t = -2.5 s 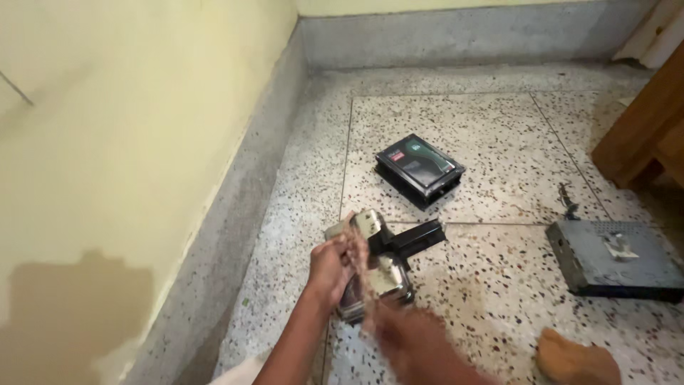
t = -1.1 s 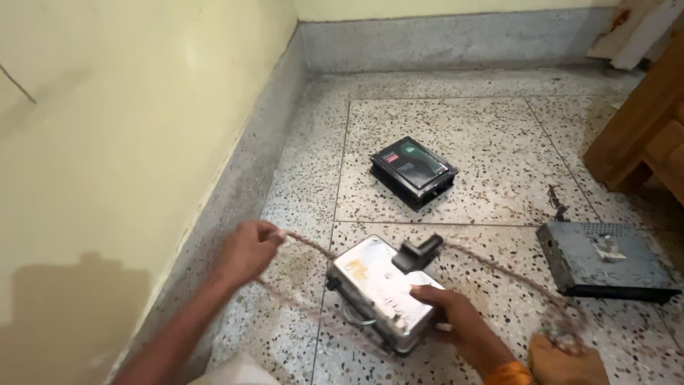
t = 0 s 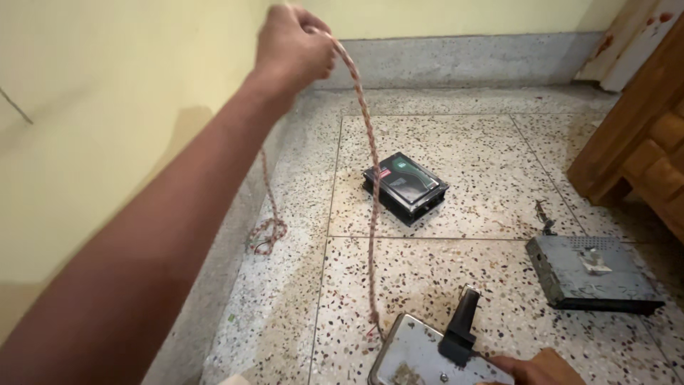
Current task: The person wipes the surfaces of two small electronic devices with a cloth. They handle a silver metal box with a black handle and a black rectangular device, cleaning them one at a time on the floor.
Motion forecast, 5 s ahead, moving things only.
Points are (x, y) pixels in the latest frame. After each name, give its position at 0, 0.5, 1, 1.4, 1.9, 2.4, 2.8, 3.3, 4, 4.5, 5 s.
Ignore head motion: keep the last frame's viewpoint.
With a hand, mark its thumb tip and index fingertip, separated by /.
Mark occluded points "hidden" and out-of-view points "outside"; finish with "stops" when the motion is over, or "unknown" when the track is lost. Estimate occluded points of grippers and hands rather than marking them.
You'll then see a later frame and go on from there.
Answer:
silver metal box with black handle: (438, 364) (438, 371) (438, 371) (438, 371) (438, 371) (438, 371) (438, 371) (438, 371) (406, 373) (407, 368) (405, 350)
red and white braided cord: (358, 91) (399, 245) (373, 259) (416, 243) (397, 239) (376, 249) (375, 221) (323, 251) (288, 249) stops
left hand: (325, 47)/(328, 33) (444, 208)/(441, 178) (273, 152)/(273, 155) (411, 206)/(424, 211) (311, 158)/(328, 171) (297, 206)/(301, 195) (354, 249)/(323, 200) (284, 213)/(297, 222) (361, 311)/(342, 325) (390, 301)/(385, 323) (382, 277)/(392, 297)
right hand: outside/(489, 360) (426, 250)/(410, 252) (537, 320)/(542, 329) (454, 229)/(473, 190) (485, 247)/(488, 260) (446, 221)/(440, 229) (384, 187)/(373, 186) (413, 274)/(410, 254) outside/(461, 364) outside (403, 379)/(411, 320)

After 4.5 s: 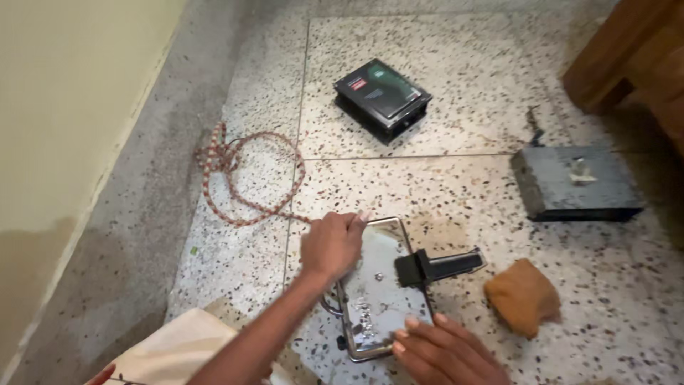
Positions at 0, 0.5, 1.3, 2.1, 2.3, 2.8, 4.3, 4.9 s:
silver metal box with black handle: (379, 283) (379, 265) (380, 265) (393, 267) (389, 267) (376, 251) (374, 278) (377, 244)
orange cloth: (522, 297) (522, 297) (522, 297) (521, 294) (528, 282) (574, 268) (450, 238) (403, 212)
left hand: (365, 217)/(361, 240) (355, 192)/(368, 213) (334, 196)/(358, 215) (427, 260)/(408, 235) (446, 277)/(418, 232) (427, 284)/(421, 222) (420, 196)/(408, 203) (372, 217)/(344, 199)
right hand: (413, 354)/(403, 336) (377, 293)/(386, 234) (364, 255)/(359, 209) (528, 301)/(534, 275) (507, 318)/(500, 278) (601, 259)/(558, 240) (468, 249)/(435, 215) (423, 223)/(412, 203)

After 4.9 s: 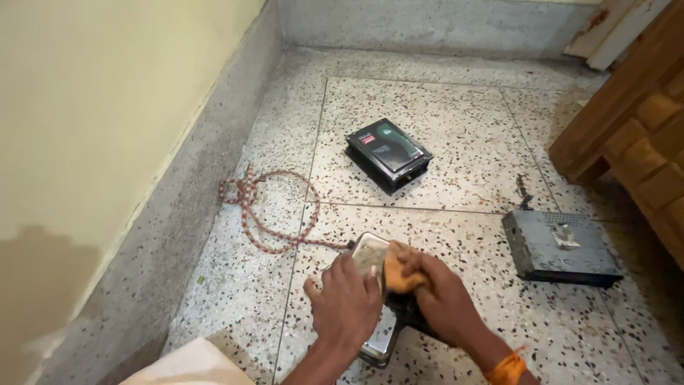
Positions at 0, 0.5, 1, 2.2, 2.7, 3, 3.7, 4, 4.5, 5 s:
silver metal box with black handle: (374, 297) (375, 285) (380, 290) (380, 285) (375, 292) (380, 290) (396, 301) (393, 304) (393, 297) (398, 298)
orange cloth: (402, 269) (473, 284) (483, 239) (401, 266) (452, 305) (427, 306) (417, 253) (414, 257) (417, 284) (427, 278)
left hand: (371, 271)/(346, 252) (375, 239)/(366, 234) (378, 240)/(363, 244) (381, 247)/(372, 249) (404, 286)/(361, 249) (389, 271)/(362, 248) (399, 262)/(396, 256) stops
right hand: (418, 280)/(409, 260) (489, 287)/(482, 272) (469, 272)/(477, 241) (404, 286)/(397, 259) (468, 293)/(445, 288) (419, 316)/(419, 288) (421, 290)/(413, 271) (416, 299)/(407, 275) (426, 316)/(412, 293) (429, 293)/(420, 267)

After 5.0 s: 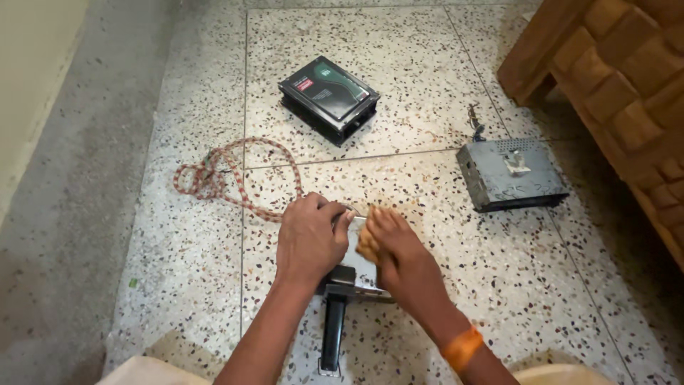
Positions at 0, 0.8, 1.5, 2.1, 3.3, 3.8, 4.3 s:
orange cloth: (371, 237) (374, 236) (388, 249) (371, 257) (358, 263) (360, 269) (352, 291)
left hand: (350, 217)/(343, 214) (349, 218)/(343, 214) (332, 279)/(337, 266) (341, 251)/(322, 244) (339, 254)/(320, 247) (339, 255)/(319, 247) (337, 257)/(317, 253)
right hand: (381, 245)/(370, 219) (383, 247)/(373, 224) (394, 249)/(394, 233) (384, 266)/(372, 244) (368, 271)/(364, 239) (364, 282)/(363, 248) (361, 303)/(356, 266)

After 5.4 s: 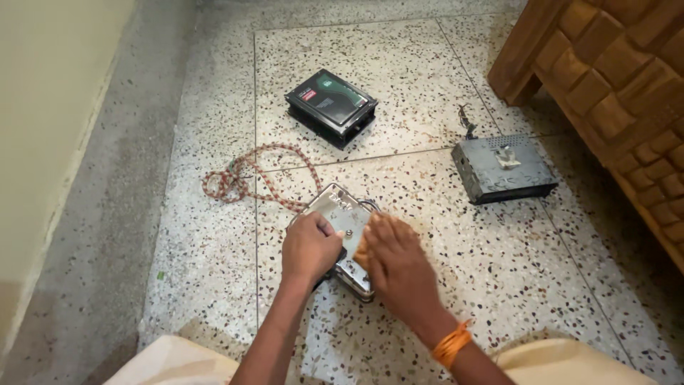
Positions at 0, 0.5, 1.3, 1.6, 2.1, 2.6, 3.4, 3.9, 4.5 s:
orange cloth: (366, 250) (365, 255) (370, 245) (372, 249) (364, 239) (375, 236) (388, 275) (359, 252) (365, 250)
left hand: (341, 231)/(327, 237) (337, 229)/(327, 239) (331, 218)/(324, 237) (332, 217)/(324, 236) (328, 215)/(323, 232) (349, 228)/(344, 224) (325, 200)/(317, 187) (321, 206)/(318, 191) (323, 197)/(318, 186)
right hand: (370, 254)/(365, 229) (368, 272)/(361, 243) (371, 255)/(365, 228) (380, 247)/(371, 225) (371, 245)/(363, 220) (382, 245)/(378, 223) (400, 277)/(393, 259) (367, 266)/(361, 259) (373, 264)/(365, 261)

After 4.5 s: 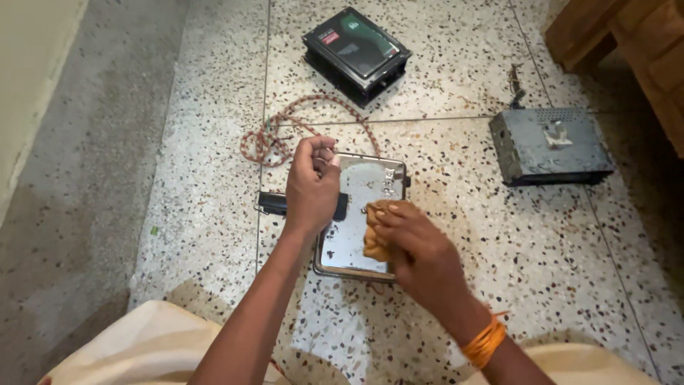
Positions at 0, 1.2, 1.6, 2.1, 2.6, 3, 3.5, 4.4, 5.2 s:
silver metal box with black handle: (360, 214) (361, 206) (357, 212) (373, 195) (390, 218) (395, 238) (400, 236) (399, 242) (406, 237)
orange cloth: (377, 230) (394, 190) (381, 159) (440, 173) (458, 232) (470, 237) (349, 249) (361, 271) (347, 241)
left hand: (336, 163)/(332, 149) (332, 209)/(286, 218) (338, 220)/(329, 240) (338, 194)/(315, 186) (353, 191)/(340, 187) (343, 210)/(334, 221) (330, 204)/(352, 213) (338, 196)/(336, 196) (397, 188)/(384, 191)
right hand: (384, 247)/(376, 242) (409, 185)/(405, 182) (362, 171)/(369, 161) (416, 174)/(422, 171) (436, 227)/(449, 219) (452, 242)/(486, 208) (350, 274)/(354, 235) (364, 292)/(363, 259) (357, 263)/(355, 226)

